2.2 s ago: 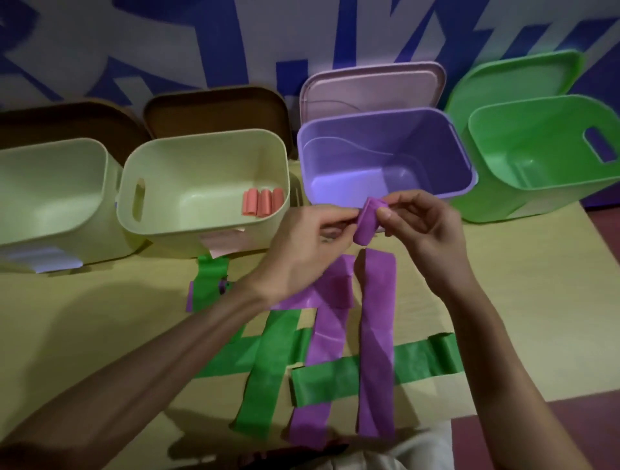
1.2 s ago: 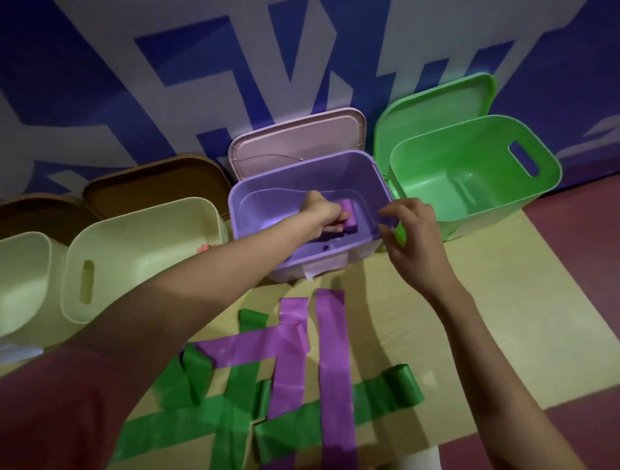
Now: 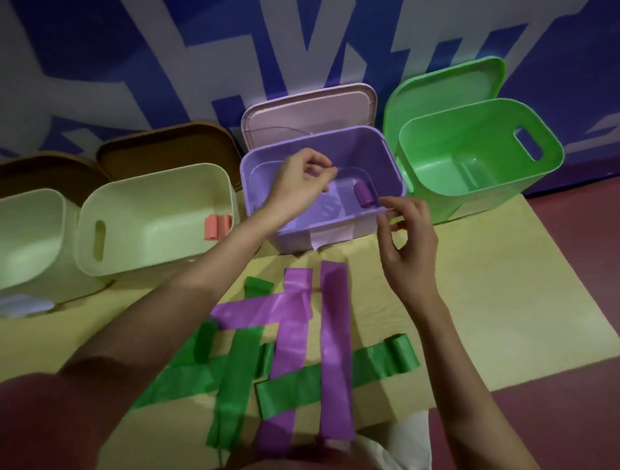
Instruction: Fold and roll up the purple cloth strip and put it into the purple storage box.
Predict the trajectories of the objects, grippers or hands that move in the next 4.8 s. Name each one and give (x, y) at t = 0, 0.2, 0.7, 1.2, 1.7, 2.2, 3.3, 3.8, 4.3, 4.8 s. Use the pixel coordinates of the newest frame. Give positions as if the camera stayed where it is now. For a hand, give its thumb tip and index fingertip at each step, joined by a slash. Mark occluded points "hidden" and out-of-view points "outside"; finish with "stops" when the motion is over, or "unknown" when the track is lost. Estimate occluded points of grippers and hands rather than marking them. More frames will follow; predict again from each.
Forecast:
purple cloth strip: (252, 312) (252, 312) (252, 312) (240, 330) (215, 364) (220, 391) (383, 363) (433, 340) (445, 314) (445, 341)
left hand: (331, 172)/(328, 170) (300, 233)/(301, 231) (235, 306)/(239, 307) (203, 351)/(200, 355) (164, 371)/(161, 370) (242, 454)/(232, 358) (337, 434)/(343, 432) (410, 425)/(413, 419) (433, 397)/(434, 390) (424, 397)/(426, 382)
right hand: (384, 215)/(381, 200) (336, 265)/(331, 250) (300, 297)/(307, 283) (261, 312)/(263, 306) (209, 331)/(203, 320) (223, 356)/(211, 353) (435, 294)/(438, 309) (461, 247)/(468, 272) (463, 232)/(472, 248) (470, 335)/(467, 326)

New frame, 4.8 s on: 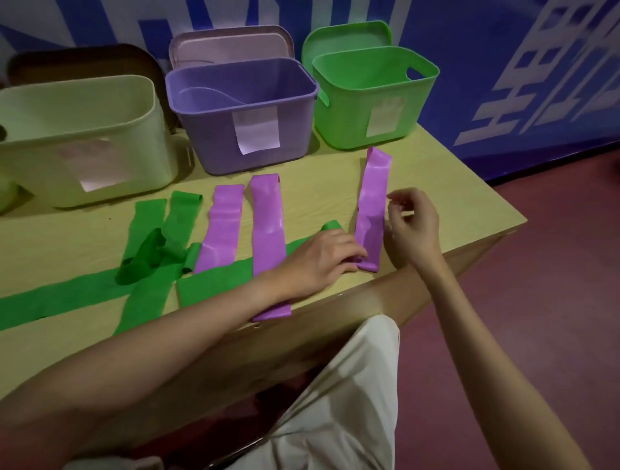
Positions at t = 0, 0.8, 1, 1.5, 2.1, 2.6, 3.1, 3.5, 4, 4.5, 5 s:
purple cloth strip: (371, 208) (371, 211) (371, 210) (371, 211) (371, 208) (369, 208) (369, 206) (369, 201) (370, 199) (372, 198) (330, 240)
left hand: (360, 266)/(361, 256) (355, 265)/(354, 263) (355, 254)/(357, 256) (352, 256)/(350, 245) (353, 260)/(342, 260) (343, 270)/(342, 251) (352, 264)/(356, 231) (354, 256)/(359, 220) (358, 243)/(354, 233) (366, 227)/(365, 224) (313, 219)/(321, 222)
right hand: (394, 207)/(389, 197) (372, 268)/(369, 269) (370, 265)/(379, 255) (373, 265)/(372, 269) (372, 261)/(371, 267) (371, 258)/(371, 263) (372, 259)/(370, 255) (377, 258)/(372, 250) (380, 254)/(374, 243) (377, 241)/(376, 238) (337, 229)/(339, 223)

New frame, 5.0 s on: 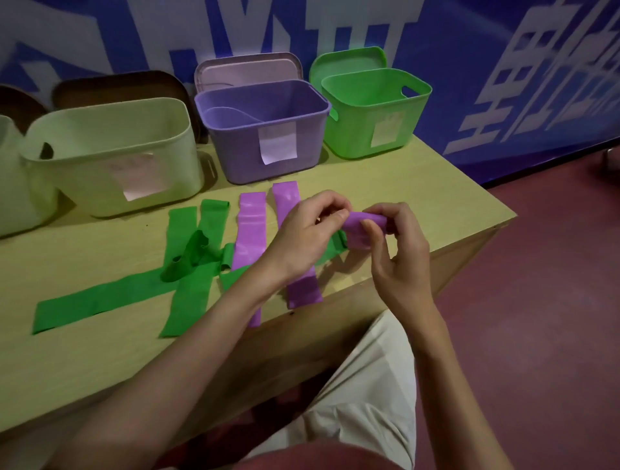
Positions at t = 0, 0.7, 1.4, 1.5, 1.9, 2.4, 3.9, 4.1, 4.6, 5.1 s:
purple cloth strip: (362, 228) (269, 297) (245, 307) (242, 311) (246, 311) (244, 326) (241, 322) (248, 327) (241, 313) (241, 320)
left hand: (348, 211)/(355, 213) (234, 222)/(247, 253) (218, 249)/(241, 291) (209, 255)/(230, 298) (228, 256)/(242, 301) (220, 269)/(234, 311) (222, 272)/(231, 304) (222, 262)/(231, 318) (215, 264)/(230, 306) (213, 267)/(228, 318)
right hand: (368, 219)/(367, 214) (272, 244)/(268, 246) (240, 274)/(251, 278) (242, 281)/(252, 287) (241, 286)/(246, 277) (240, 294)/(253, 296) (230, 297)/(232, 278) (241, 301)/(249, 296) (236, 301)/(238, 263) (239, 304)/(243, 293)

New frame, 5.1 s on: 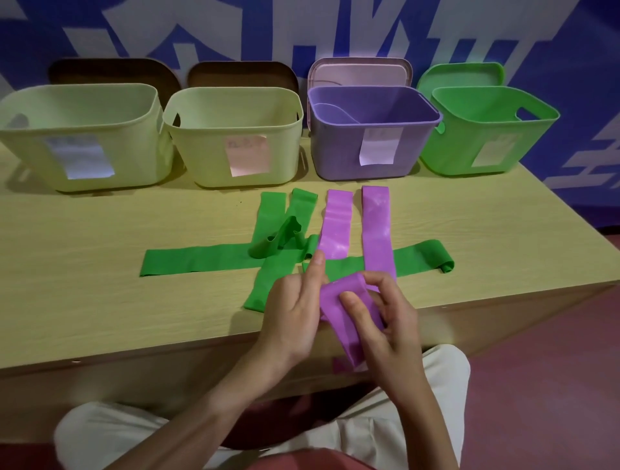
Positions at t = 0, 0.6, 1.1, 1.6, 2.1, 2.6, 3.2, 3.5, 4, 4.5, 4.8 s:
purple cloth strip: (341, 312) (340, 316) (346, 319) (338, 308) (343, 315) (335, 310) (333, 313) (327, 306) (325, 313) (316, 310) (323, 312)
left hand: (328, 254)/(322, 306) (321, 266)/(330, 305) (320, 268)/(333, 306) (311, 253)/(328, 293) (329, 259)/(324, 313) (314, 260)/(323, 296) (314, 254)/(321, 307) (303, 254)/(310, 290) (306, 254)/(309, 312) (298, 269)/(298, 297) (303, 256)/(314, 289)
right hand: (342, 295)/(347, 286) (335, 291)/(343, 275) (338, 292)/(351, 299) (345, 283)/(344, 254) (349, 287)/(357, 289) (333, 288)/(338, 252) (325, 282)/(346, 289) (322, 288)/(328, 251) (321, 295)/(338, 293) (317, 295)/(319, 253) (324, 297)/(329, 284)

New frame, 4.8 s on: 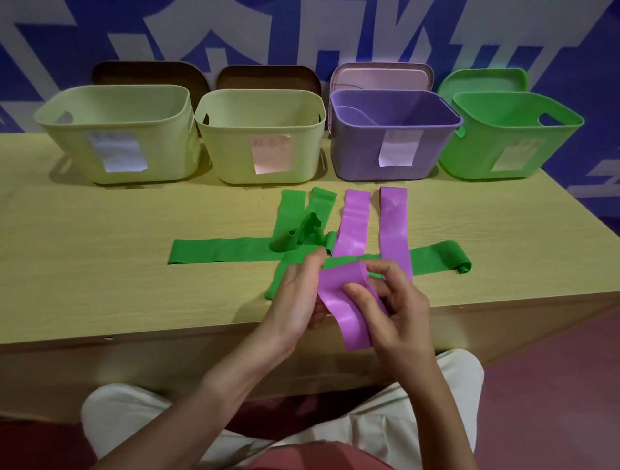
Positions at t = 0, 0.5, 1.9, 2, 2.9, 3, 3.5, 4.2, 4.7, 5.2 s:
purple cloth strip: (343, 299) (338, 293) (343, 293) (347, 294) (336, 279) (337, 280) (334, 279) (337, 289) (339, 260) (328, 198)
left hand: (325, 247)/(335, 278) (310, 255)/(318, 289) (332, 262)/(321, 296) (335, 249)/(321, 306) (313, 246)/(319, 281) (323, 255)/(323, 283) (329, 250)/(323, 283) (328, 289)/(335, 298) (332, 259)/(335, 256) (330, 195)/(324, 183)
right hand: (346, 285)/(350, 273) (341, 284)/(346, 246) (343, 287)/(348, 268) (343, 289)/(353, 271) (341, 280)/(345, 249) (341, 280)/(346, 244) (339, 281)/(339, 258) (346, 293)/(336, 270) (348, 262)/(341, 238) (375, 166)/(378, 159)

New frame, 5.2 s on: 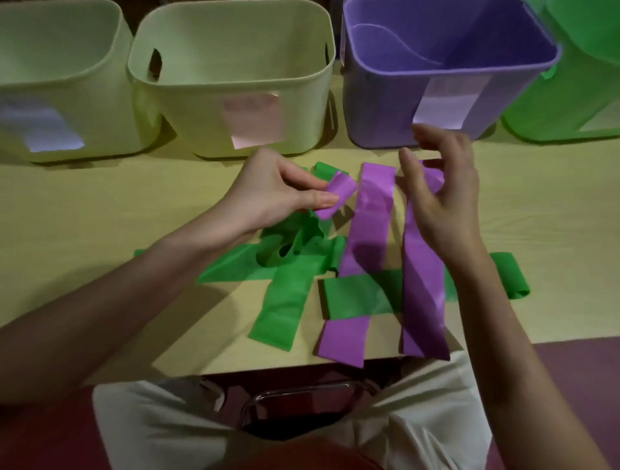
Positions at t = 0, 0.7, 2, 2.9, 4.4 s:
purple cloth strip: (335, 195) (423, 71) (442, 108) (482, 35) hidden
left hand: (338, 200)/(329, 176) (428, 60)/(418, 45) (454, 95)/(443, 98) (414, 115)/(423, 109) (415, 192)/(426, 192)
right hand: (409, 151)/(414, 133) (529, 37)/(529, 29) (515, 56)/(513, 55) (460, 158)/(470, 156) (392, 300)/(418, 229)

